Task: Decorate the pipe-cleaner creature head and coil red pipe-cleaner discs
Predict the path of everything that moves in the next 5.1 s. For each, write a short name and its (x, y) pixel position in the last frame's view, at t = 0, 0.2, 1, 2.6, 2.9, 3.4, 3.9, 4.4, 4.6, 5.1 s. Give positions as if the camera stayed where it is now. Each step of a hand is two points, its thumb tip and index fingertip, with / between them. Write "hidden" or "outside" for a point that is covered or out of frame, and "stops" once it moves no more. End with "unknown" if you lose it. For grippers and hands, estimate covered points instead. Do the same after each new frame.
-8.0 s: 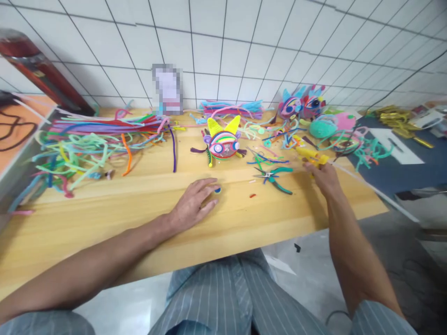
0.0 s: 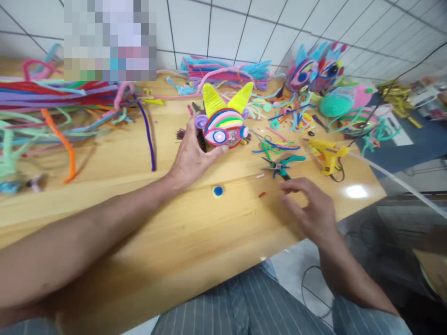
blue and yellow coiled pipe-cleaner disc: (218, 191) (218, 191) (242, 163) (236, 136) (236, 135) (236, 134) (234, 134) (231, 135) stops
right hand: (280, 194)/(281, 190) (234, 196)/(232, 194) (240, 168)/(240, 162) (234, 142)/(233, 132) (235, 142)/(234, 131) (237, 141)/(239, 126) (242, 132)/(246, 118) (230, 137)/(242, 119) (229, 136)/(242, 118) (240, 132)/(250, 116)

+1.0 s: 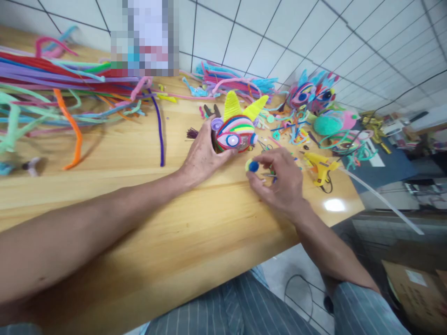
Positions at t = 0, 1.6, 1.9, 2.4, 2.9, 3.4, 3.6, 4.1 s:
blue and yellow coiled pipe-cleaner disc: (253, 167) (246, 141) (247, 140) (247, 139) (245, 139) (241, 140) stops
right hand: (250, 171)/(252, 165) (243, 146)/(245, 137) (245, 146)/(246, 136) (247, 145)/(251, 132) (253, 138)/(255, 126) (239, 141)/(251, 127) (239, 141)/(252, 126) (250, 138)/(259, 124)

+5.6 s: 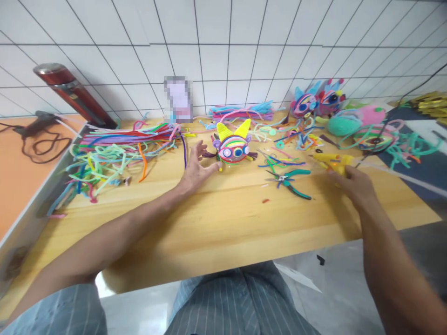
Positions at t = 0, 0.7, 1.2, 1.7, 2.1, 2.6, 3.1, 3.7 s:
yellow hot glue gun: (335, 163) (282, 160) (274, 164) stops
left hand: (222, 164)/(204, 141) (237, 161)/(220, 130) (237, 159)/(224, 136) stops
right hand: (329, 172)/(344, 180) (275, 165)/(272, 166) (271, 165)/(269, 165) stops

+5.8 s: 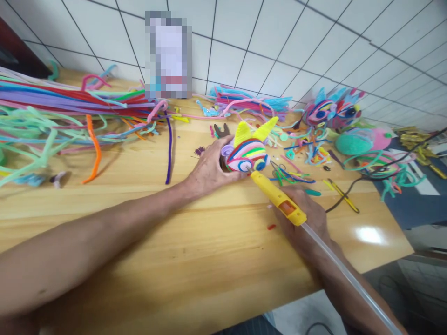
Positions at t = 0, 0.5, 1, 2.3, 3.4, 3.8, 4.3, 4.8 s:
yellow hot glue gun: (280, 198) (288, 199) (426, 177) (386, 184) stops
left hand: (248, 175)/(238, 139) (248, 176)/(237, 141) (244, 174)/(234, 143) (246, 171)/(233, 134) (210, 103)/(209, 115) (208, 107)/(210, 113) (201, 112)/(206, 119) (203, 105)/(205, 106)
right hand: (276, 201)/(273, 196) (278, 202)/(276, 194) (388, 182)/(382, 182) (357, 205)/(372, 210) (333, 176)/(328, 170) (319, 177)/(317, 173) (315, 177)/(313, 174) (318, 153)/(314, 149)

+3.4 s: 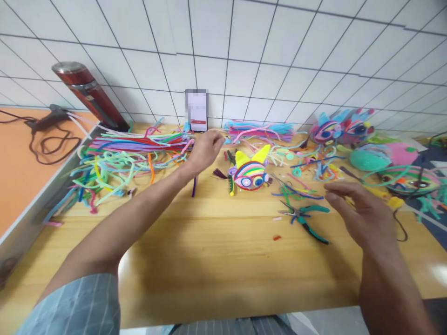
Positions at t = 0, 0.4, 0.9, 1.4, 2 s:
left hand: (223, 139)/(223, 147) (223, 138)/(225, 142) (218, 143)/(221, 147) (219, 138)/(221, 139) (229, 123)/(223, 130)
right hand: (325, 193)/(324, 188) (315, 194)/(314, 191) (312, 194)/(311, 191) (304, 176)/(301, 172) (221, 122)/(223, 123)

